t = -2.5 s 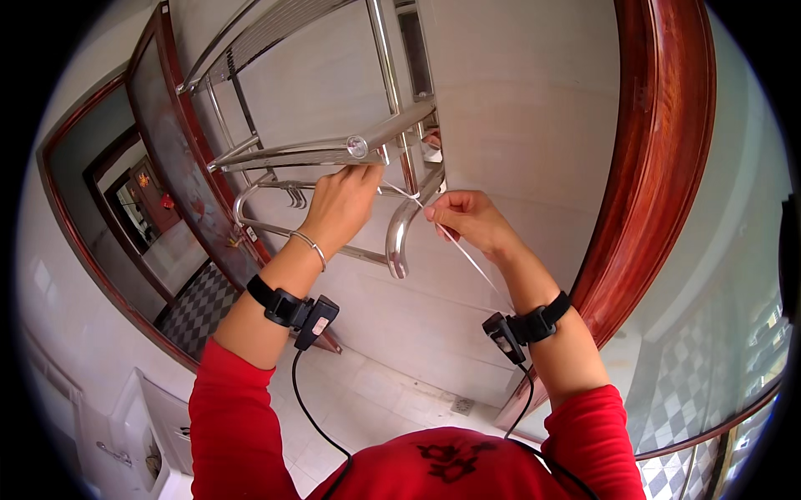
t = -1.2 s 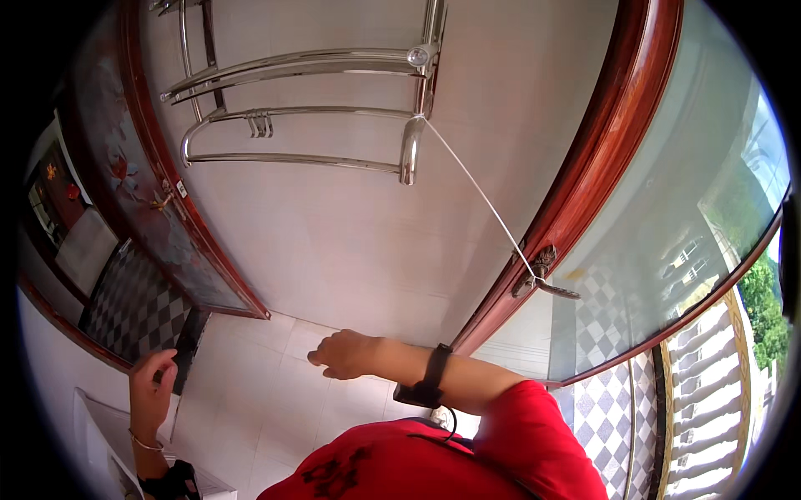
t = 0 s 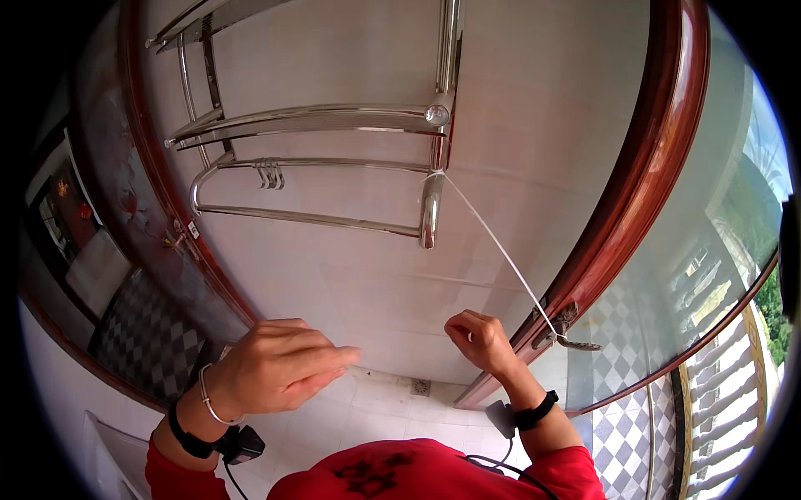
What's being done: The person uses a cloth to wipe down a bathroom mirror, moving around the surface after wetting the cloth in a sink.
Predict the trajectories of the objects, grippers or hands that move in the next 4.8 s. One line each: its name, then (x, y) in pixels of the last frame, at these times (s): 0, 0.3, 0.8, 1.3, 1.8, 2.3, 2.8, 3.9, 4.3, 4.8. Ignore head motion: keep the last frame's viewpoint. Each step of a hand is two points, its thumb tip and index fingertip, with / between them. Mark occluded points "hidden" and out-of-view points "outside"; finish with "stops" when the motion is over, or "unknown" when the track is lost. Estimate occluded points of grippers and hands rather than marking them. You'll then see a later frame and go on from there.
left hand: (339, 365)/(353, 355) outside unknown
right hand: (455, 326)/(455, 323) (387, 374)/(383, 372) (249, 445)/(247, 442) outside/(163, 499) outside outside unknown

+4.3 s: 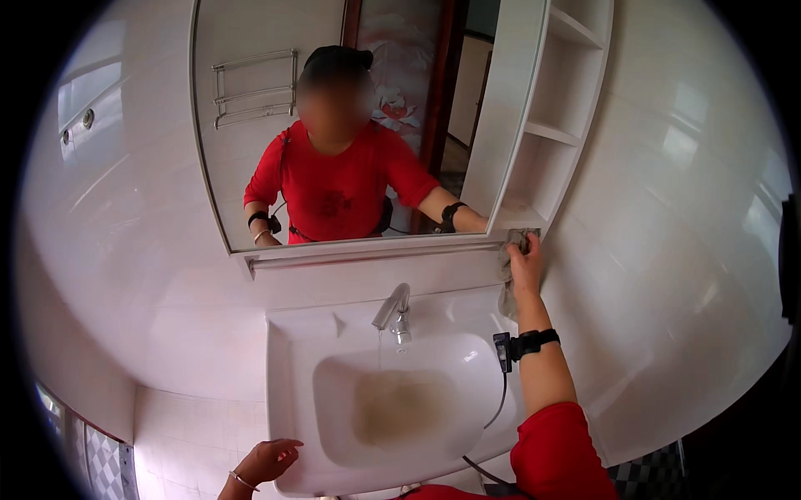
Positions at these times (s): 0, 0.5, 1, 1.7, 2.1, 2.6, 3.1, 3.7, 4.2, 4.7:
grey-green cloth: (513, 265) (393, 289) (280, 314) (434, 399) (422, 406) (414, 407) (405, 408) (413, 399) (514, 256) (497, 239)
translucent plastic ring: hidden hidden (511, 199) (511, 199) (511, 199) (538, 230) (375, 403) (379, 401) (335, 413) (329, 431)
left hand: (294, 455)/(299, 447) (289, 460)/(295, 452) (248, 472)/(252, 463) (295, 438)/(305, 429) (503, 262)/(519, 249) (530, 248)/(533, 228) (381, 408)/(377, 408) (373, 409)/(369, 409) (332, 425)/(330, 422) (325, 440)/(323, 439)
right hand: (509, 241)/(522, 232) (357, 264)/(357, 239) (274, 272)/(266, 255) (479, 404)/(474, 398) (454, 431)/(448, 406) (443, 415)/(433, 394) (428, 410)/(426, 396) (434, 379)/(444, 377) (541, 233)/(529, 227) (478, 201)/(478, 186)

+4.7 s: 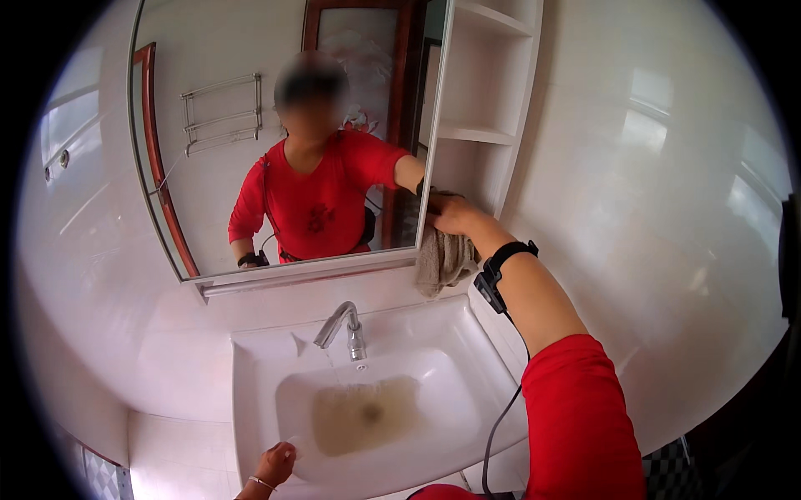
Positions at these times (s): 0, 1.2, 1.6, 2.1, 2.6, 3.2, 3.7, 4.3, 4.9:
grey-green cloth: (443, 254) (407, 352) (396, 410) (393, 419) (491, 150) (471, 117) (481, 151) (450, 116) (475, 138)
translucent plastic ring: (295, 445) (290, 396) (285, 290) (305, 244) (305, 249) (308, 250) (308, 249) (299, 253) (295, 246)
left hand: (292, 453)/(291, 452) (284, 404)/(284, 400) (277, 308)/(279, 300) (287, 262)/(295, 249) (296, 267)/(292, 256) (295, 269)/(293, 258) (297, 265)/(294, 257) (288, 271)/(286, 259) (286, 273)/(283, 258)
right hand: (420, 217)/(422, 201) (411, 345)/(418, 322) (389, 417)/(386, 385) (393, 413)/(388, 397) (497, 124)/(510, 110) (474, 121)/(458, 101) (468, 125)/(454, 107) (442, 109)/(451, 80) (476, 120)/(473, 97)

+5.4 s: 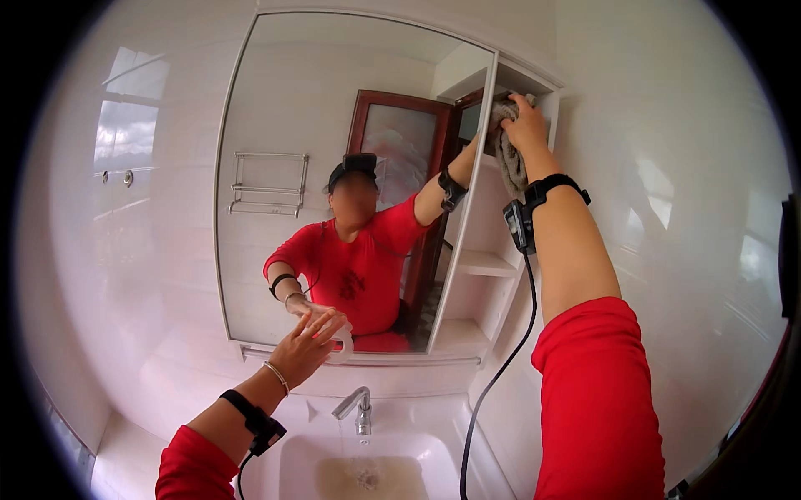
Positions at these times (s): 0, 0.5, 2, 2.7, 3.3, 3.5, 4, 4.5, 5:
grey-green cloth: (507, 140) (502, 139) (482, 235) (478, 291) (493, 159) (490, 162) (490, 251) (479, 273) (443, 405)
right hand: (506, 123)/(515, 104) (514, 153)/(515, 138) (491, 228)/(491, 220) (486, 279)/(491, 261) (505, 153)/(508, 140) (512, 150)/(520, 147) (507, 231)/(504, 226) (488, 245)/(487, 234) (453, 397)/(447, 376)

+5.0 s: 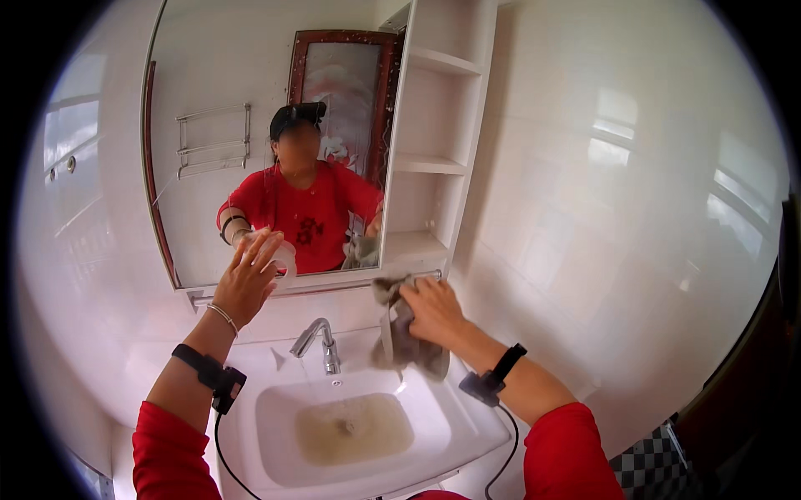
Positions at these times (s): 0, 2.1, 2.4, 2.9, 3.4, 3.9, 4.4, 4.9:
grey-green cloth: (404, 327) (404, 217) (390, 221) (393, 247) (382, 313) (390, 304) (320, 349) (352, 428)
right hand: (414, 317)/(404, 294) (418, 201)/(420, 184) (384, 210)/(375, 192) (399, 239)/(397, 225) (394, 324)/(396, 300) (378, 293)/(375, 275) (340, 350)/(332, 339) (361, 456)/(352, 437)

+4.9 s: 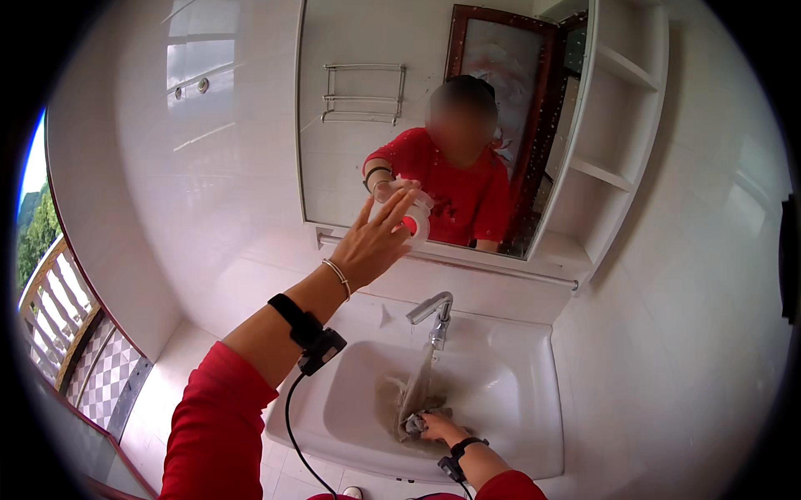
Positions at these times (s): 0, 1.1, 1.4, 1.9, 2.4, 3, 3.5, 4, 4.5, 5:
grey-green cloth: (419, 406) (564, 230) (551, 267) (447, 390) stops
translucent plastic ring: (412, 224) (348, 197) (356, 203) (347, 201) (313, 234) (314, 234) hidden hidden hidden hidden
mirrored cabinet door: (438, 122) (438, 122) (438, 122) (438, 122) (431, 79) (432, 99) (455, 118) (403, 78) (499, 123) (487, 118)
left hand: (406, 249)/(395, 240) (343, 221)/(339, 209) (352, 231)/(349, 209) (353, 219)/(342, 215) (315, 209)/(308, 202) (319, 202)/(312, 199) (310, 209)/(299, 190) (277, 213)/(272, 190) unknown
right hand: (417, 437)/(418, 416) (557, 230)/(562, 206) (546, 271)/(558, 243) (538, 235)/(555, 218) (542, 193)/(555, 191) (542, 198)/(553, 197) (527, 212)/(539, 217) (511, 275)/(531, 242) (441, 357)/(471, 294) (429, 366)/(454, 313)

